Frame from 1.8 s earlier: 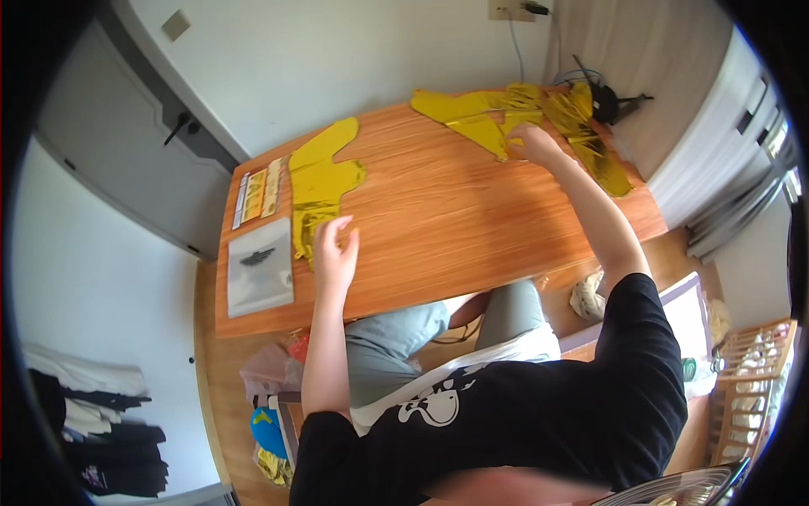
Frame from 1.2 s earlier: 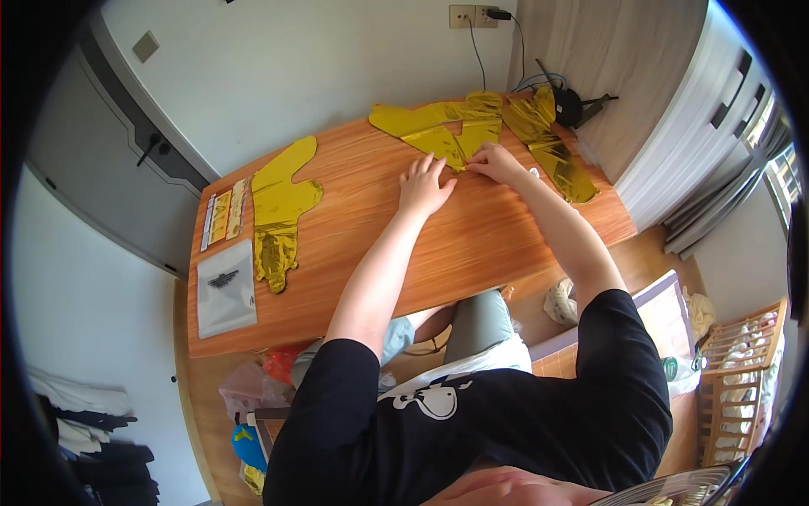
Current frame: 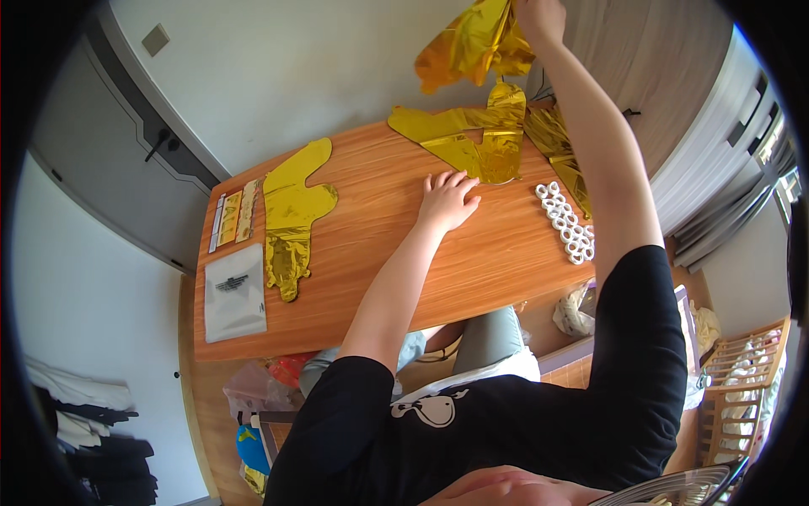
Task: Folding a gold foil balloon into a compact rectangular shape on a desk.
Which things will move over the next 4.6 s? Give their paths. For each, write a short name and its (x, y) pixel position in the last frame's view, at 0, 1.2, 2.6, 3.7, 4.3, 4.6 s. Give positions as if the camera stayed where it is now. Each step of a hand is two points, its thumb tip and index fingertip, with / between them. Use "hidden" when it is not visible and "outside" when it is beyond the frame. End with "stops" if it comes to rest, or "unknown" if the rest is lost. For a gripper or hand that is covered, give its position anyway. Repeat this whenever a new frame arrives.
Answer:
gold foil letter A balloon: (474, 40) (496, 314) (394, 229) stops
gold foil letter F balloon: (293, 213) (293, 213) (294, 213) (410, 73) (428, 250) (425, 233)
left hand: (477, 199)/(474, 179) (418, 339)/(407, 302) (306, 281)/(275, 272) (306, 285)/(293, 283) (343, 312)/(331, 292) (339, 318)/(326, 296)
right hand: outside (518, 218)/(484, 171) (311, 262)/(305, 251) (435, 76)/(429, 78) (454, 314)/(444, 305) (446, 305)/(438, 289)

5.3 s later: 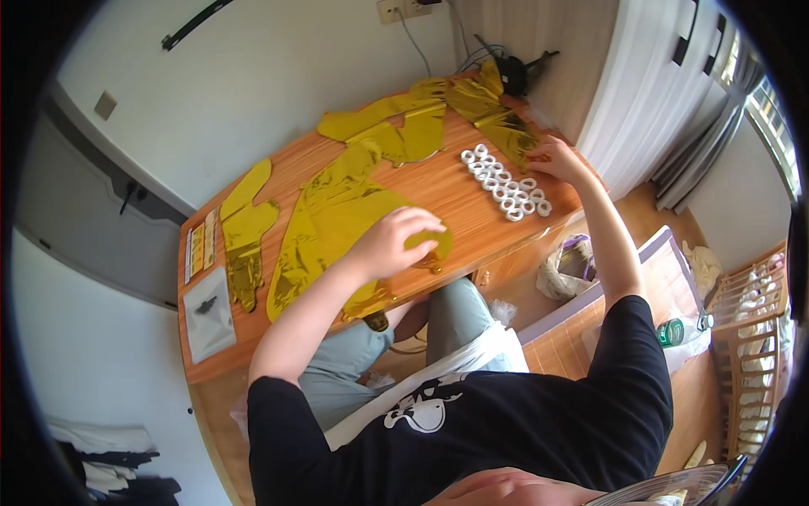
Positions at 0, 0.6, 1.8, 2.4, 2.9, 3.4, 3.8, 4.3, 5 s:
long gold foil letter balloon: (493, 116) (504, 117) (502, 105) outside (398, 105) (358, 81) (351, 211) (352, 233) (354, 233)
left hand: (432, 243)/(437, 226) (523, 160)/(515, 153) (525, 165)/(510, 143) (495, 121)/(479, 110) (301, 139)/(365, 126) (335, 174)/(324, 174) (300, 155)/(304, 146) (306, 196)/(298, 181) (336, 256)/(327, 209)
right hand: (531, 165)/(531, 154) (529, 140)/(531, 143) (532, 110)/(530, 103) unknown

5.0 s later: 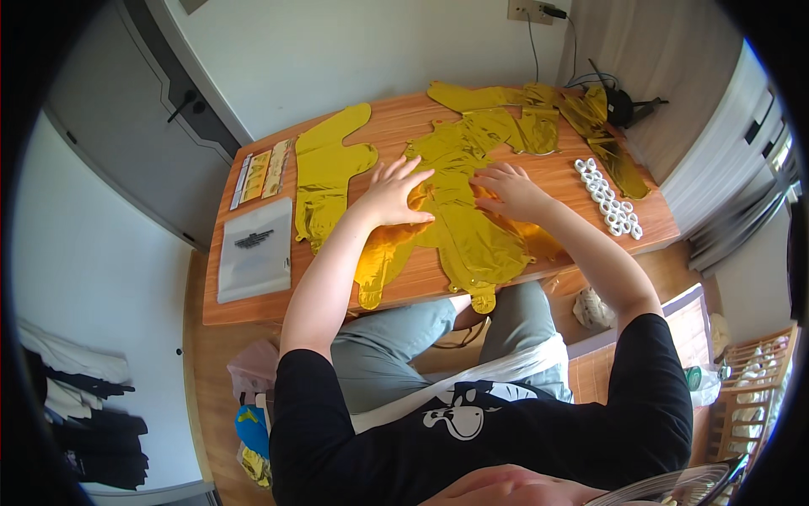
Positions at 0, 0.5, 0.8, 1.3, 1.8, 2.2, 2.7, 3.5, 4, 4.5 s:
left hand: (430, 222)/(431, 172) (433, 225)/(431, 174) (432, 225)/(429, 178) (421, 219)/(409, 174) unknown
right hand: (480, 202)/(475, 179) (471, 201)/(469, 177) (471, 202)/(469, 180) (513, 202)/(509, 195) (508, 207)/(501, 198) (506, 207)/(499, 198) unknown

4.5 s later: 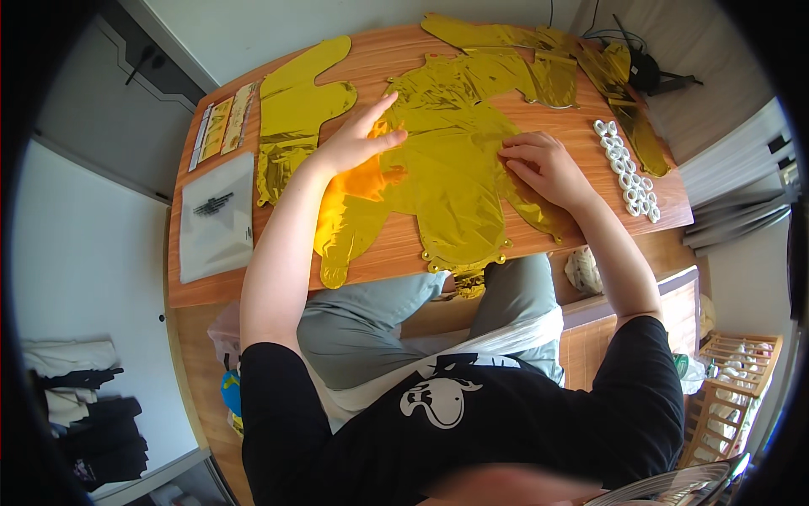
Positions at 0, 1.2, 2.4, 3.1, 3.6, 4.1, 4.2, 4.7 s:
right hand: (516, 164)/(507, 153) (515, 168)/(506, 157) (475, 60)/(508, 44) (443, 45)/(444, 48) (443, 69)/(438, 56) (441, 72)/(440, 65) (438, 74)/(442, 70) (428, 89)/(439, 57)

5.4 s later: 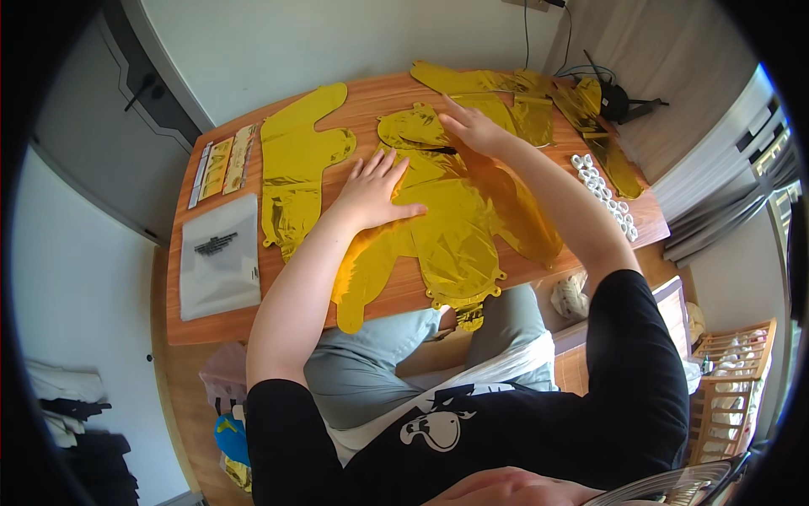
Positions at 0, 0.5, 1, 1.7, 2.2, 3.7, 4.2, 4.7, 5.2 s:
gold foil letter A balloon: (394, 234) (405, 230) (401, 236) (392, 233) (392, 233) (392, 233) (386, 219) stops
long gold foil letter balloon: (447, 205) (447, 205) (447, 205) (447, 205) (447, 205) (447, 205) (441, 210) (453, 208) (467, 208)
right hand: (445, 135)/(447, 109) (537, 234)/(548, 202) (467, 276)/(448, 231) (461, 181)/(454, 166) (457, 172)/(450, 164) (436, 191)/(440, 154) stops

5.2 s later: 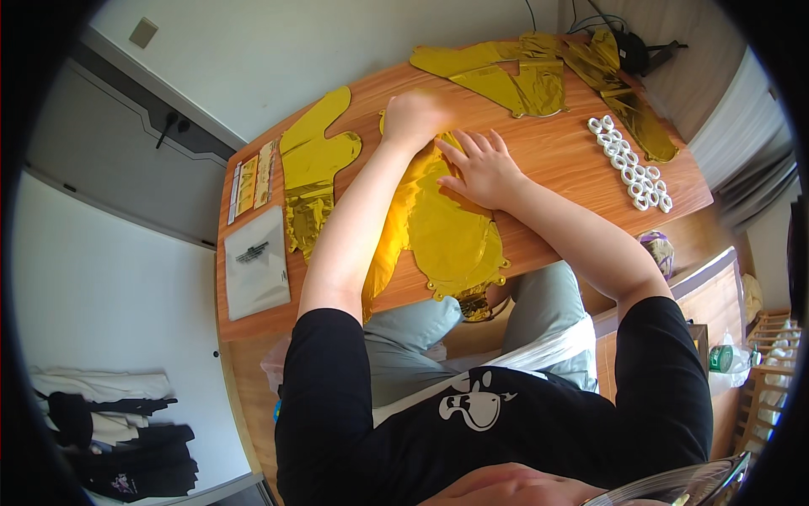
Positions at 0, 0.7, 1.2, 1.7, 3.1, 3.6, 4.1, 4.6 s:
gold foil letter A balloon: (402, 213) (408, 211) (384, 189) (381, 198) (374, 196) (374, 198) (374, 203) (374, 205)
left hand: (445, 118)/(441, 114) (450, 118)/(439, 106) (477, 211)/(478, 202) (483, 243)/(490, 226) (416, 250)/(440, 243) (466, 242)/(484, 215) (460, 250)/(441, 182) (461, 254)/(427, 172)

